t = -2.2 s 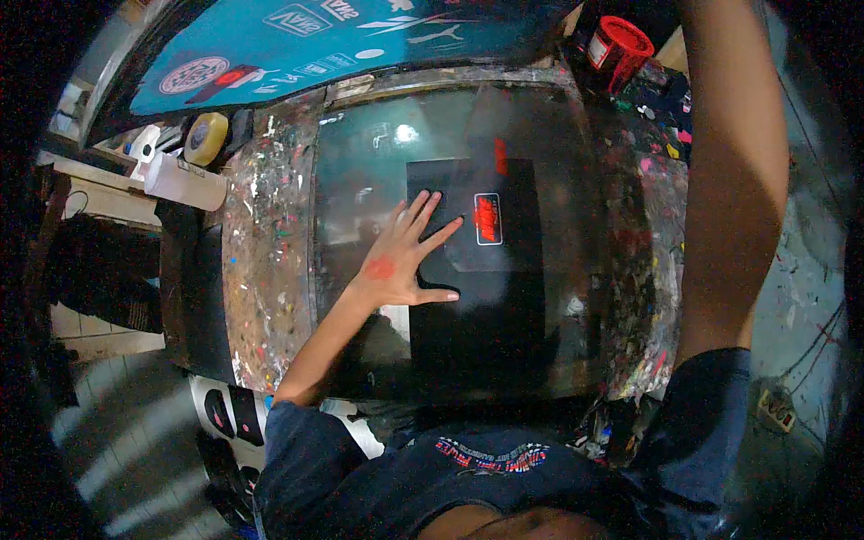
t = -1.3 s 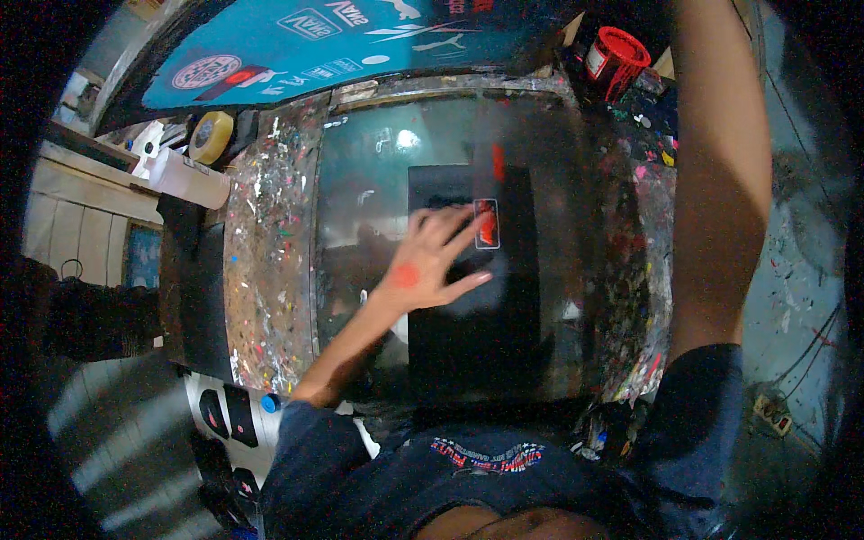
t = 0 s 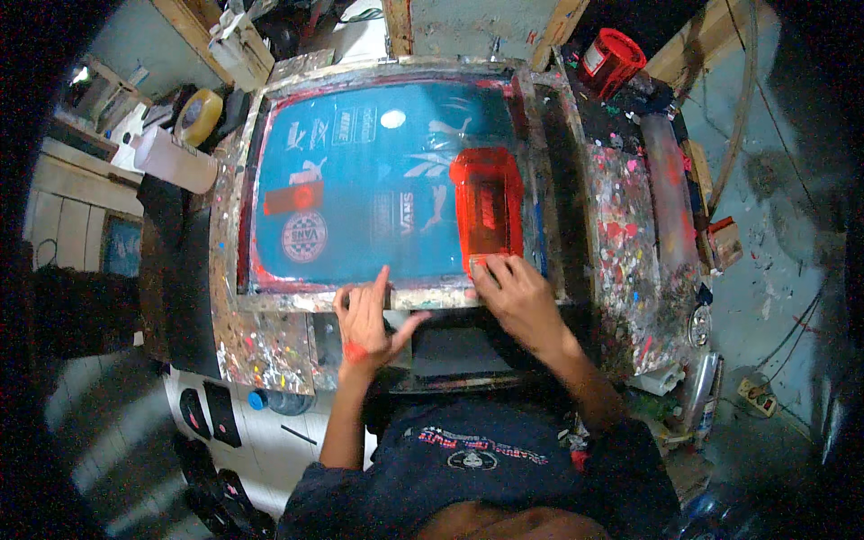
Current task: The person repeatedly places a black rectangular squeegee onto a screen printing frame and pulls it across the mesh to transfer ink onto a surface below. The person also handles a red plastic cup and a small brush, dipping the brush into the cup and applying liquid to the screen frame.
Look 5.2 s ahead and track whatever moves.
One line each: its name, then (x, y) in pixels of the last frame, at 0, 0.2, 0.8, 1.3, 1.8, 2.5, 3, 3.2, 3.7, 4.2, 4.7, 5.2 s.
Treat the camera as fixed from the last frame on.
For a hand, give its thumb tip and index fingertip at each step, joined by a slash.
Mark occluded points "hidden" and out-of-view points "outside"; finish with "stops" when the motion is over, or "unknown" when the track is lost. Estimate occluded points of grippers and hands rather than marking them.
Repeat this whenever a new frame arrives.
screen printing frame with blue mesh: (387, 185) (383, 185) (365, 30) (306, 20) (321, 11) (368, 7) (380, 9) (381, 8) (379, 4) (322, 10) (376, 182) (386, 180)
clear plastic film with red logos: (668, 189) (668, 189) hidden hidden hidden (496, 178) (493, 180) (491, 180) (492, 180) (585, 171) (677, 190) (677, 190)
black fabric panel with Nike logo: (470, 346) (470, 346) (468, 264) (225, 283) hidden hidden hidden hidden hidden hidden hidden hidden
black fabric panel with Nike logo: hidden hidden hidden (468, 257) (468, 257) (468, 257) (477, 257) (477, 256) (478, 257) (473, 344) stops
left hand: (422, 314)/(384, 268) (413, 309)/(376, 262) (440, 188)/(422, 161) (191, 249)/(153, 262) (627, 260)/(628, 239) (496, 275)/(496, 220) (453, 283)/(460, 209) (454, 284)/(459, 209) (455, 285)/(458, 210) (565, 258)/(566, 190) (423, 311)/(404, 261) (415, 316)/(382, 267)
right hand: (479, 284)/(478, 257) (472, 308)/(480, 261) outside outside outside outside outside outside outside outside (476, 262)/(490, 239) (483, 273)/(481, 252)

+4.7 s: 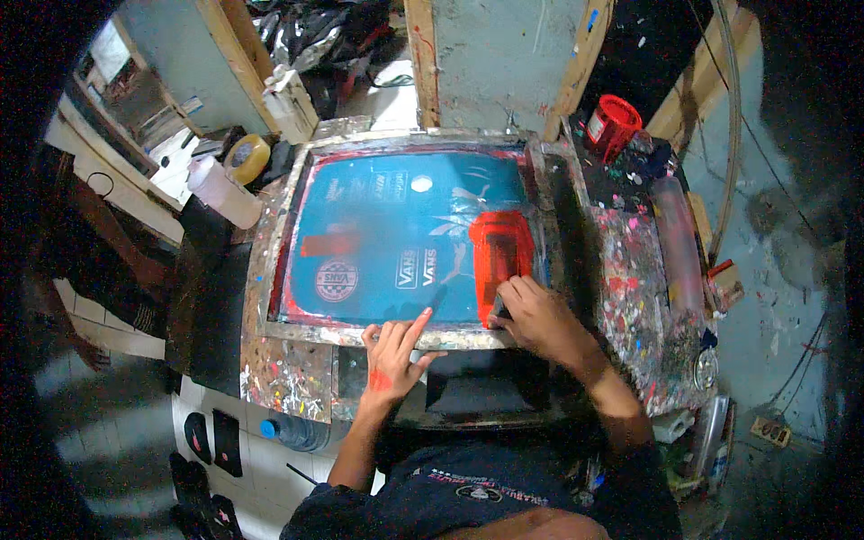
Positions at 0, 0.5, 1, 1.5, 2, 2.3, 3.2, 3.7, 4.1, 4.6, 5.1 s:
screen printing frame with blue mesh: (409, 238) (418, 238) (353, 184) (413, 94) (406, 97) (395, 105) hidden hidden hidden (420, 218) (418, 237)
small squeegee: (501, 306) (502, 306) hidden hidden hidden hidden hidden hidden hidden hidden (512, 231)
clear plastic film with red logos: (679, 243) (679, 243) (679, 243) (675, 238) (671, 234) (669, 231) (514, 240) (516, 239) (517, 239) (659, 243) (659, 243)
black fabric panel with Nike logo: (486, 382) (486, 382) (486, 382) (487, 309) (233, 334) (249, 321) hidden hidden hidden hidden hidden
black fabric panel with Nike logo: hidden hidden hidden hidden (480, 319) (480, 319) (490, 310) (491, 311) (491, 312) (486, 376) (486, 376)
left hand: (442, 355)/(428, 308) (434, 360)/(408, 313) (412, 256)/(356, 220) (453, 250)/(443, 235) (302, 254)/(262, 236) (639, 334)/(645, 309) (466, 330)/(479, 263) unknown
right hand: (492, 314)/(505, 293) (498, 325)/(497, 306) (508, 226)/(520, 134) (493, 45)/outside (537, 25)/outside (490, 50)/outside unknown

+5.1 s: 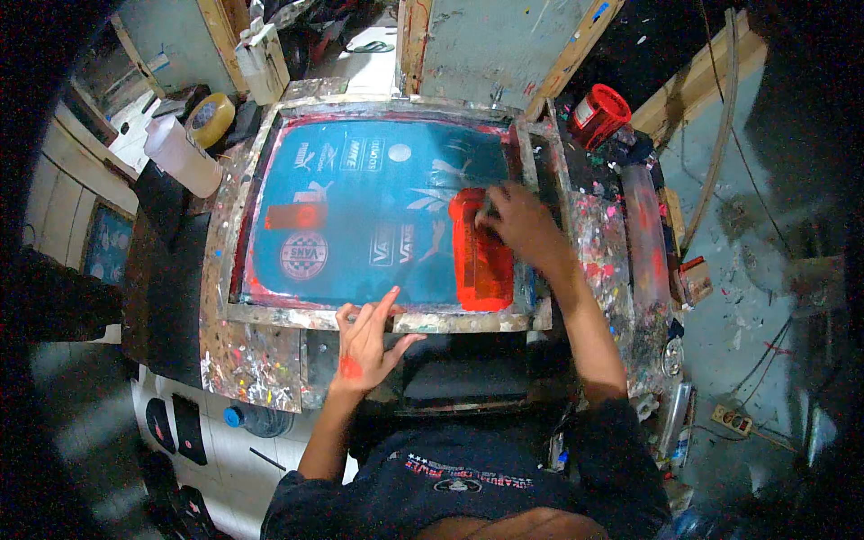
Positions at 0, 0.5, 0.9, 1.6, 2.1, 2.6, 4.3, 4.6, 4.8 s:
screen printing frame with blue mesh: (387, 213) (375, 215) (382, 216) (401, 170) (394, 68) (375, 58) (417, 56) (411, 57) (402, 54)
clear plastic film with red logos: (645, 232) (645, 232) (645, 232) (645, 232) hidden hidden hidden (482, 219) (522, 225)
black fabric panel with Nike logo: (466, 367) (466, 367) (466, 367) (466, 367) (426, 282) (179, 347) hidden hidden hidden
black fabric panel with Nike logo: hidden hidden hidden hidden (492, 264) (492, 264) hidden (475, 290) (466, 370)
left hand: (417, 342)/(390, 289) (421, 349)/(390, 305) (412, 349)/(380, 305) (370, 254)/(330, 211) (369, 231)/(362, 219) (458, 244)/(431, 212) unknown
right hand: (482, 224)/(492, 200) (476, 184)/(497, 170) (469, 203)/(475, 178) (508, 232)/(535, 150) (519, 37)/outside (539, 9)/outside outside outside outside

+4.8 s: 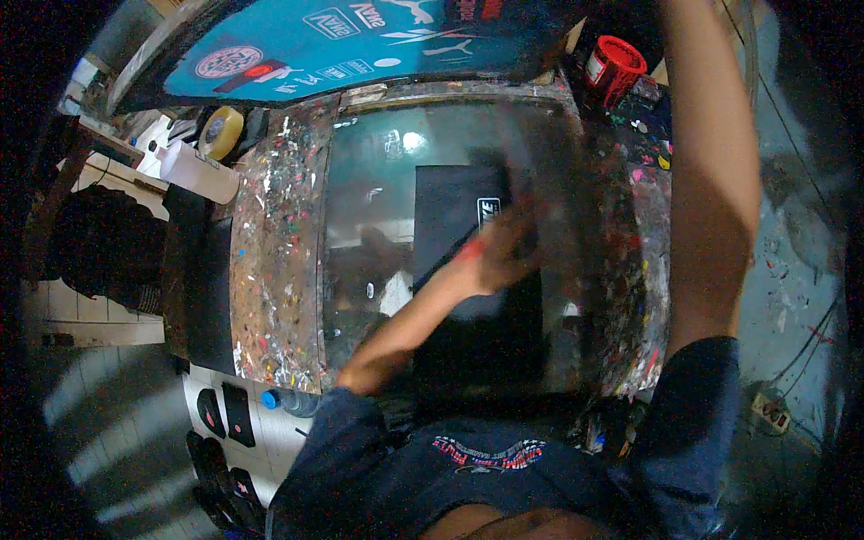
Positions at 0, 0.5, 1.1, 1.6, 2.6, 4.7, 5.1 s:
screen printing frame with blue mesh: (354, 43) (389, 197) (386, 198) (334, 154) hidden (357, 47) (335, 72)
small squeegee: hidden (490, 262) (482, 235) hidden hidden hidden hidden
clear plastic film with red logos: (543, 196) (674, 199) (674, 199) (674, 199) hidden (492, 193) (675, 205)
black fabric panel with Nike logo: (477, 277) (477, 277) (477, 277) (477, 277) (197, 314) hidden hidden
black fabric panel with Nike logo: hidden hidden hidden hidden (467, 278) (475, 270) (471, 351)
left hand: (540, 267)/(547, 210) (423, 319)/(393, 267) (428, 324)/(389, 276) (357, 228)/(285, 195) (280, 212)/(225, 200) (450, 292)/(457, 220) (545, 258)/(528, 184)
right hand: outside (479, 280)/(494, 255) (479, 247)/(482, 224) (489, 167)/(490, 63) unknown

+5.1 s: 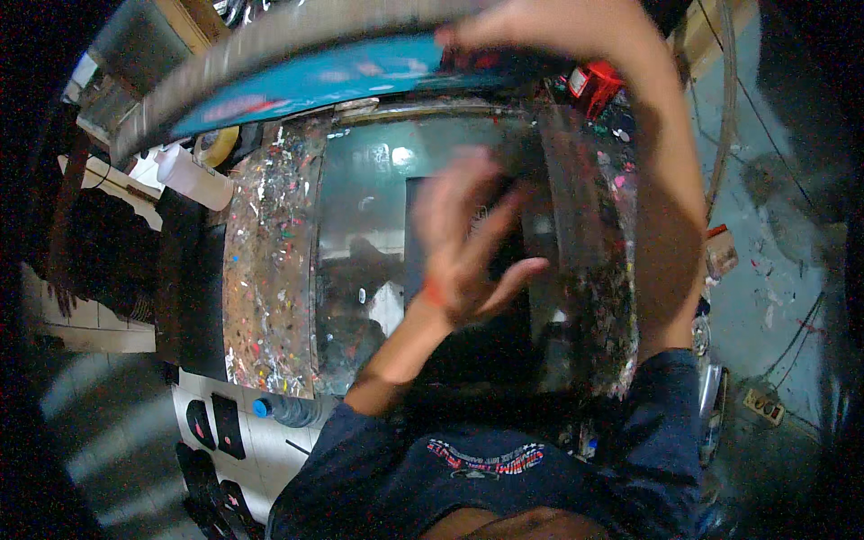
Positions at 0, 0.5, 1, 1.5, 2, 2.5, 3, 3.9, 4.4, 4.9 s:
screen printing frame with blue mesh: (351, 67) (398, 198) (400, 198) (362, 133) (353, 57) (367, 50) (379, 41) (379, 42) (389, 45) (387, 109)
clear plastic film with red logos: (581, 202) (581, 202) (581, 202) (581, 202) (581, 202) (581, 202) hidden hidden (501, 198) (499, 197)
black fabric panel with Nike logo: (470, 283) (470, 283) (470, 283) (470, 283) (471, 286) (468, 279) (203, 297) hidden hidden hidden
black fabric panel with Nike logo: hidden hidden hidden hidden (459, 174) (459, 174) (459, 174) (459, 174) (478, 273) (478, 273)
left hand: (546, 260)/(533, 186) (421, 319)/(395, 270) (413, 325)/(379, 274) (398, 226)/(337, 170) (404, 210)/(393, 197) (410, 218)/(402, 198) (247, 181)/(216, 172) (452, 264)/(440, 219) (448, 299)/(461, 227) (451, 300)/(462, 224)
right hand: (498, 45)/outside (479, 271)/(490, 246) (477, 286)/(480, 264) (500, 169)/(520, 67) outside outside outside outside outside unknown

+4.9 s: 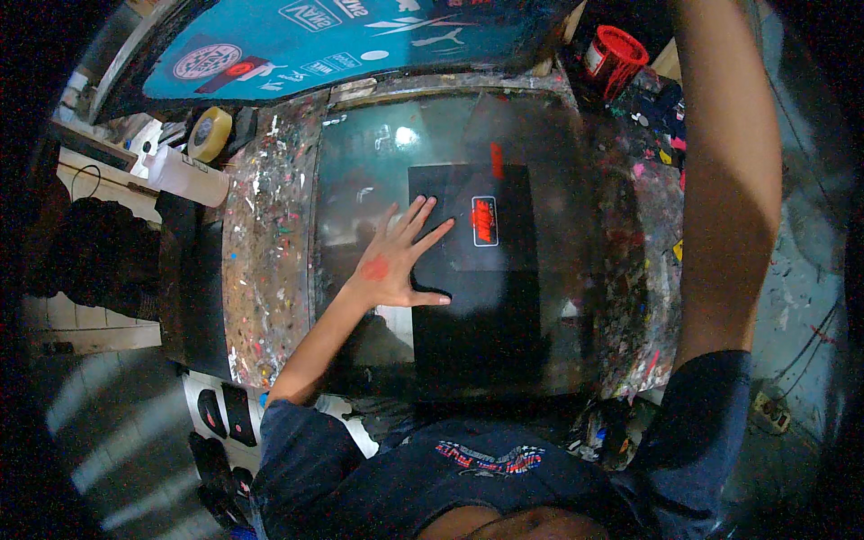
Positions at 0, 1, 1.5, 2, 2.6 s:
screen printing frame with blue mesh: (357, 110) (373, 202) (382, 196) (353, 209) (321, 55)
small squeegee: hidden (479, 265) (476, 172) (484, 271) hidden
clear plastic film with red logos: (491, 190) (678, 193) (678, 193) (678, 193) hidden
black fabric panel with Nike logo: (474, 273) (472, 350) (472, 350) (472, 350) (474, 263)
left hand: (447, 300)/(454, 221) (413, 324)/(372, 273) (420, 326)/(380, 280) (395, 319)/(350, 270) (438, 205)/(422, 183)

